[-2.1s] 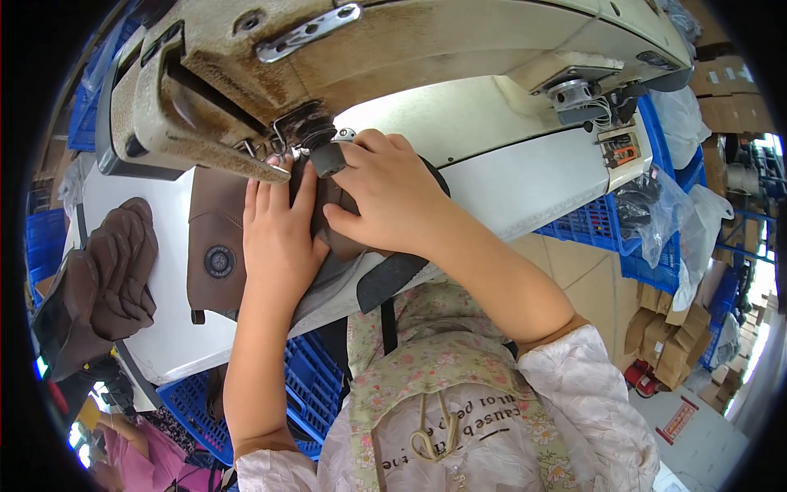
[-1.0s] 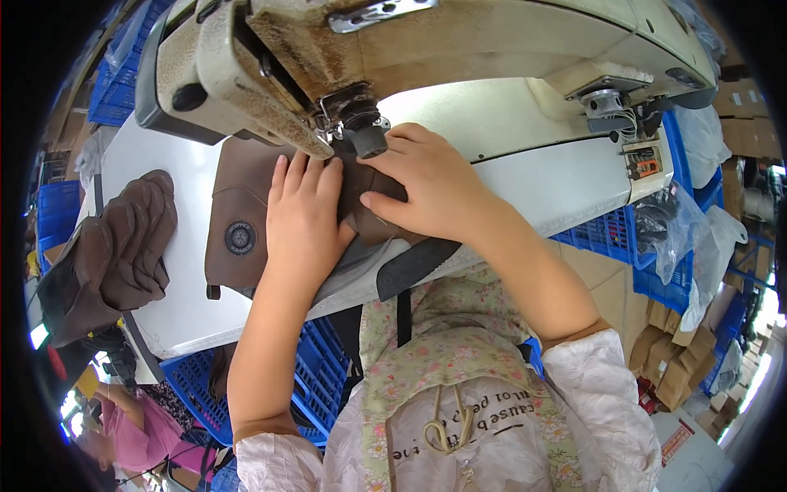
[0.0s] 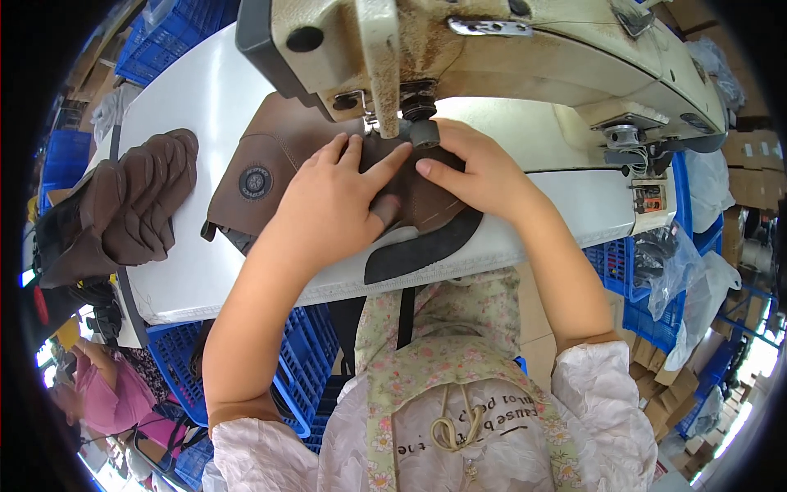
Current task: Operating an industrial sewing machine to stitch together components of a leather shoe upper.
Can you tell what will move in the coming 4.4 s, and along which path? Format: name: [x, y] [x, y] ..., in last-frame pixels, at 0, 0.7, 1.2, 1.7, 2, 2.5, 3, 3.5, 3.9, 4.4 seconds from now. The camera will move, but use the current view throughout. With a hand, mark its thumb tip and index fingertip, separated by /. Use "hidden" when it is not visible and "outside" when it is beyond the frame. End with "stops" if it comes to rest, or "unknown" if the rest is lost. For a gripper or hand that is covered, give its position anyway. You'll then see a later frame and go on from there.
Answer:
brown leather shoe upper with black trim: [314, 166] [328, 186] [322, 191] [326, 188] [327, 185] [319, 170] [307, 138] [310, 123] [306, 111] [314, 124]
left hand: [384, 204]/[386, 147] [403, 230]/[397, 162] [388, 236]/[397, 164] [397, 226]/[404, 159] [400, 212]/[407, 155] [398, 198]/[401, 153] [360, 191]/[387, 150] [339, 188]/[368, 158] [317, 169]/[357, 143] [318, 188]/[359, 163]
right hand: [421, 165]/[419, 137] [448, 169]/[431, 148] [448, 167]/[431, 151] [448, 171]/[431, 157] [450, 171]/[432, 158] [448, 173]/[429, 156] [426, 183]/[409, 161] [420, 199]/[403, 173] [403, 199]/[388, 169] [411, 208]/[394, 190]

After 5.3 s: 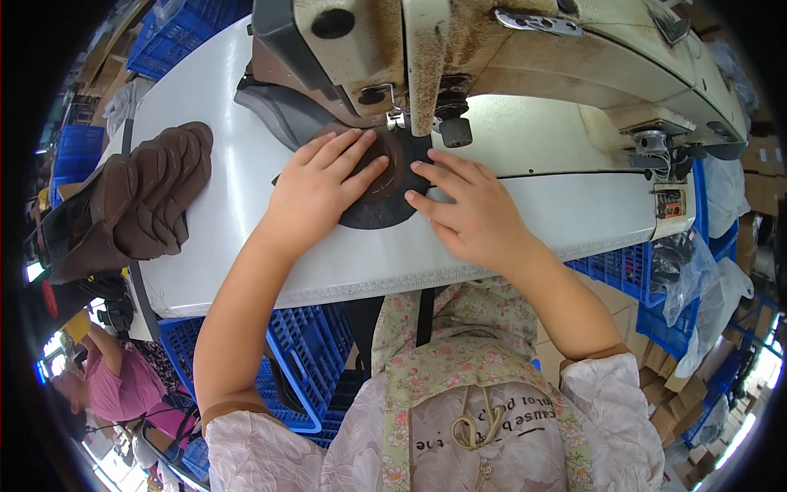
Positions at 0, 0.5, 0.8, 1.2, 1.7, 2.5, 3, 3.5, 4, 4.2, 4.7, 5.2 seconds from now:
brown leather shoe upper with black trim: [330, 118] [334, 121] [337, 120] [335, 118] [365, 138] [367, 143] [367, 143] [368, 145] [370, 143] [304, 107] [285, 111] [285, 121]
left hand: [349, 186]/[379, 158] [343, 187]/[382, 155] [342, 185]/[382, 156] [343, 180]/[377, 152] [337, 161]/[380, 130] [328, 155]/[364, 127] [331, 159]/[363, 133] [333, 162]/[364, 133] [337, 161]/[364, 132] [342, 158]/[363, 130] [353, 152]/[370, 124] [358, 148]/[366, 124]
right hand: [435, 217]/[414, 198] [435, 219]/[414, 199] [432, 219]/[411, 200] [431, 216]/[412, 196] [426, 198]/[412, 178] [398, 199]/[395, 163] [395, 201]/[394, 166] [395, 204]/[393, 168] [395, 201]/[395, 164] [400, 198]/[399, 160] [408, 183]/[414, 157] [411, 170]/[423, 155]

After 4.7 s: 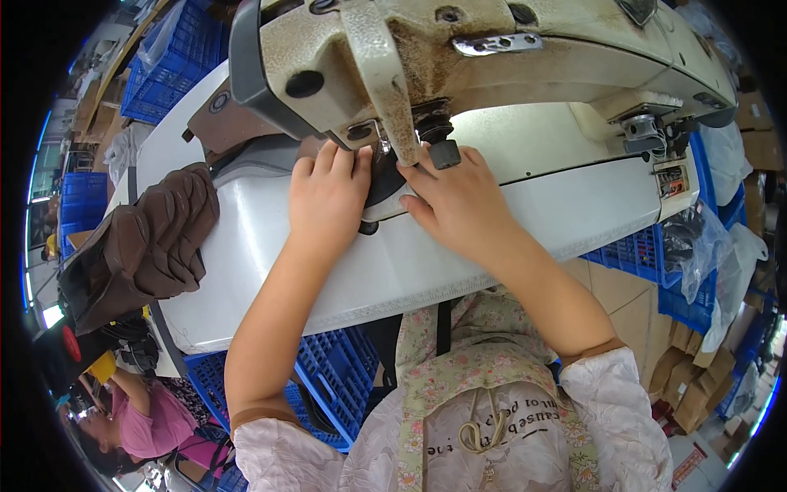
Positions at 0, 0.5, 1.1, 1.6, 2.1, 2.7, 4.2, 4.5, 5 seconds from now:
brown leather shoe upper with black trim: [283, 148] [284, 157] [293, 166] [278, 201] [230, 201] [244, 200] [242, 200] [244, 199] [248, 196]
left hand: [354, 178]/[366, 149] [358, 174]/[363, 149] [270, 209]/[268, 168] [263, 167]/[276, 141] [293, 209]/[331, 175] [291, 248]/[339, 190] [291, 240]/[347, 196] [295, 238]/[350, 195] [300, 240]/[354, 192]
right hand: [410, 202]/[412, 176] [412, 188]/[421, 172] [405, 203]/[404, 180] [405, 200]/[410, 190] [410, 194]/[412, 179] [405, 196]/[412, 182] [407, 208]/[400, 192] stops

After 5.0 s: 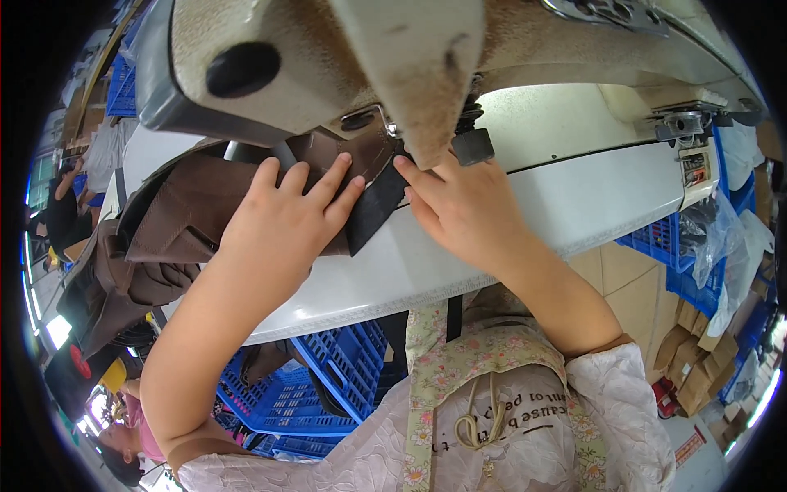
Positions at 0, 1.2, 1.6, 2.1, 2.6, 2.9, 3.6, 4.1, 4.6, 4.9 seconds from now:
brown leather shoe upper with black trim: [234, 197] [261, 217] [268, 227] [275, 245] [279, 239] [278, 237] [283, 237] [287, 234] [285, 235] [297, 241]
left hand: [298, 237]/[354, 179] [338, 246]/[368, 167] [342, 254]/[368, 168] [355, 270]/[365, 208] [348, 276]/[360, 213] [348, 278]/[362, 213] [353, 278]/[367, 217] [354, 278]/[371, 220] [356, 280]/[371, 222] [369, 284]/[380, 223]
right hand: [417, 197]/[410, 172] [425, 180]/[425, 161] [413, 199]/[410, 164] stops

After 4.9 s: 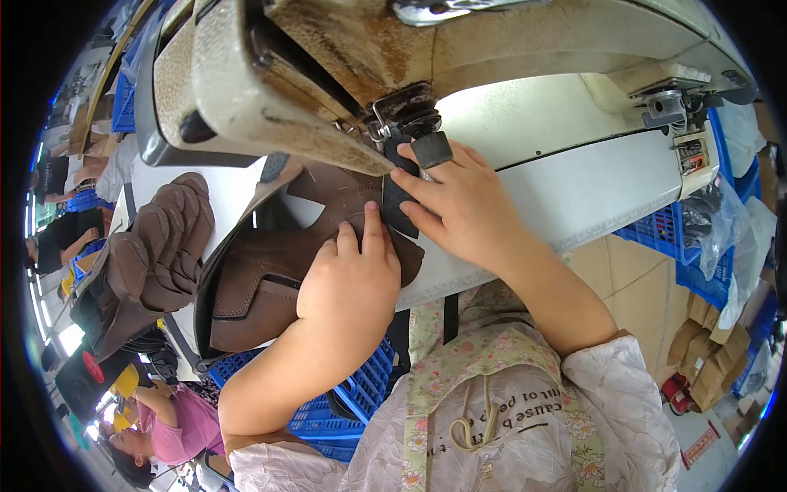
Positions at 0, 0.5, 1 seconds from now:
left hand: [366, 285]/[374, 227] [381, 289]/[382, 228] [384, 281]/[385, 226]

